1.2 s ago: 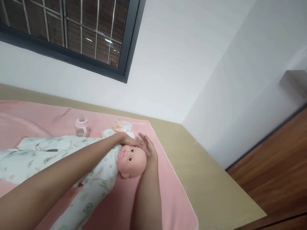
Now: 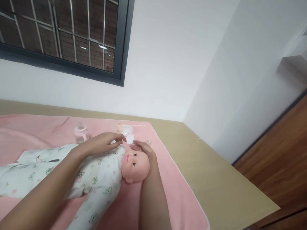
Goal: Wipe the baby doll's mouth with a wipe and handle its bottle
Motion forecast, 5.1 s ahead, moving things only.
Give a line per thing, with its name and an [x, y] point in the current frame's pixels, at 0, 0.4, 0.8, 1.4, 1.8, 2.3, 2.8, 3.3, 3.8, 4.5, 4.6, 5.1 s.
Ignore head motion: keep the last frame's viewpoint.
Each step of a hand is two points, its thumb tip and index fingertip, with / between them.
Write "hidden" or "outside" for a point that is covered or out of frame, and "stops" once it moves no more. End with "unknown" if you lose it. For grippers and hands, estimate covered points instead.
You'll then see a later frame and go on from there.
folded white wipe: [130, 139] [130, 135] [122, 136] [121, 148] [123, 155] [122, 154] [123, 152] [125, 151] [126, 149] [128, 152] [129, 151] [123, 151]
left hand: [121, 143]/[125, 144] [120, 139]/[124, 133] [124, 142]/[125, 129] [120, 155]/[118, 152] [121, 160]/[121, 158] [120, 158]/[115, 156] [121, 155]/[117, 154] [121, 155]/[125, 155] [122, 153]/[128, 156] [124, 155]/[130, 155] [124, 155]/[130, 155] [123, 153]/[118, 156]
right hand: [135, 141]/[134, 142] [141, 138]/[138, 139] [134, 140]/[129, 141] [146, 134]/[137, 132] [143, 139]/[138, 137] [141, 140]/[137, 138] [139, 141]/[136, 139] stops

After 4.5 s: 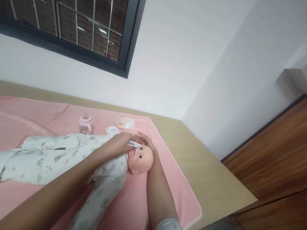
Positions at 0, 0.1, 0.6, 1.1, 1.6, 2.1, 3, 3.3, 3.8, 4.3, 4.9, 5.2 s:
folded white wipe: [134, 145] [135, 144] [130, 144] [131, 149] [130, 146] [131, 143] [135, 145] [134, 144] [127, 131] [132, 127] [133, 135] [133, 135]
left hand: [132, 148]/[137, 149] [132, 148]/[138, 148] [131, 146]/[127, 148] [129, 151]/[126, 152] [128, 149]/[124, 148] [130, 146]/[127, 148] [134, 148]/[132, 151] [132, 146]/[131, 150] [128, 139]/[128, 127] [111, 118]/[105, 110] [85, 126]/[78, 111] [87, 129]/[86, 115]
right hand: [142, 136]/[139, 133] [142, 136]/[139, 133] [142, 136]/[139, 133] [141, 136]/[138, 133] [141, 136]/[139, 133] [141, 136]/[139, 133] [142, 136]/[138, 134] [142, 136]/[138, 134] [138, 138]/[132, 138] [140, 132]/[136, 129] [146, 134]/[145, 132] [150, 137]/[152, 131]

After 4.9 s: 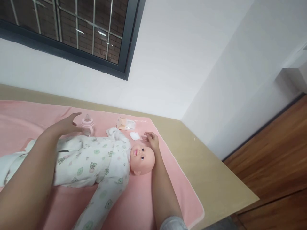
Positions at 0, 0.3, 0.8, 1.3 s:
pink baby bottle: [88, 126] [87, 126] [86, 126] [91, 120]
left hand: [87, 128]/[80, 114] [89, 131]/[87, 117] [88, 130]/[86, 120] [96, 122]/[93, 112]
right hand: [147, 135]/[146, 133] [151, 138]/[153, 132] [148, 142]/[153, 135] unknown

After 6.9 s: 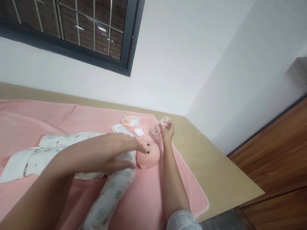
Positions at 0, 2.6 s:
pink baby bottle: [161, 126] [90, 123]
right hand: [160, 124]/[168, 121] [154, 138]/[160, 129]

